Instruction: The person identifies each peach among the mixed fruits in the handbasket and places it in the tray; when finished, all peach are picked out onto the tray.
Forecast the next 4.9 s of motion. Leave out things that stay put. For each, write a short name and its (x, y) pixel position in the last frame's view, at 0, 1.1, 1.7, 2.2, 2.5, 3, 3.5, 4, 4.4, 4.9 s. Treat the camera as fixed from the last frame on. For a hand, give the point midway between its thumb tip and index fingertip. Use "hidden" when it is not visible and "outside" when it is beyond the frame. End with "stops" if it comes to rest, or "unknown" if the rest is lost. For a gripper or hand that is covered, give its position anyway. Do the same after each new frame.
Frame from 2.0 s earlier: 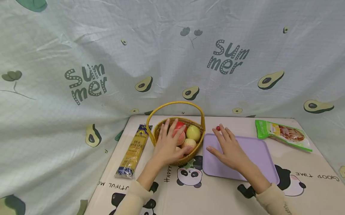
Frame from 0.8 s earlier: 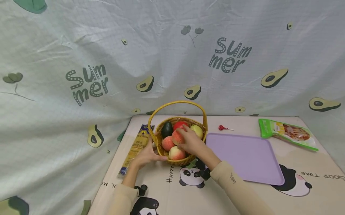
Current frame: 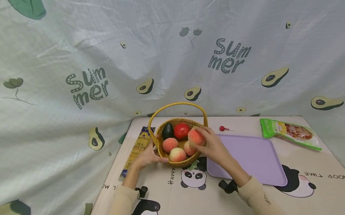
red-orange peach: (197, 137) (215, 166) stops
pale yellow peach with pink blush: (178, 155) (178, 155) (178, 155) (178, 155) (178, 155) (178, 155) (177, 155) (177, 155) (181, 150) (209, 145)
right hand: (192, 138) (212, 166) (212, 167) (211, 163) (196, 147) (171, 152) (171, 156) (172, 156) (175, 151) (204, 148)

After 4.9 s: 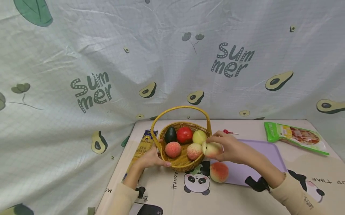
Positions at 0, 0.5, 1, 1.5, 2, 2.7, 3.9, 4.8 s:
pale yellow peach with pink blush: (212, 149) (232, 159) (241, 163) (242, 172) (238, 175) (238, 175) hidden (235, 173)
right hand: (207, 152) (228, 160) (238, 165) (237, 173) (232, 177) (230, 172) (184, 148) (186, 148)

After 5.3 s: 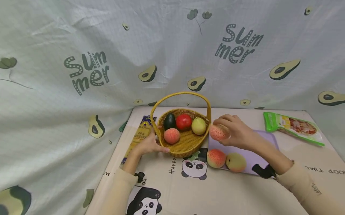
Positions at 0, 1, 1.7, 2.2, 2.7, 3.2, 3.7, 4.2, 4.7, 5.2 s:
speckled pink and yellow peach: (219, 131) (258, 162) stops
pinkish-red peach: (172, 136) (172, 136) (172, 136) (172, 136) (172, 136) (172, 136) (172, 136) (171, 136) (172, 134) (197, 128)
right hand: (215, 134) (252, 164) (250, 166) (251, 166) (252, 165) (221, 142) (171, 132) (162, 136) (166, 135) (192, 131)

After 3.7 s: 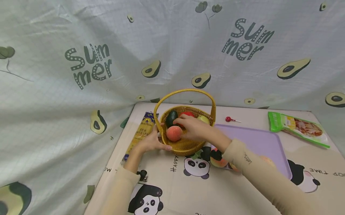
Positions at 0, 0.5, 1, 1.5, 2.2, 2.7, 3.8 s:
pinkish-red peach: (174, 134) (173, 134) (175, 131) (201, 127) (277, 146) (285, 160) (283, 168)
right hand: (175, 130) (164, 133) (168, 132) (196, 130) (271, 149) (278, 162) (273, 169)

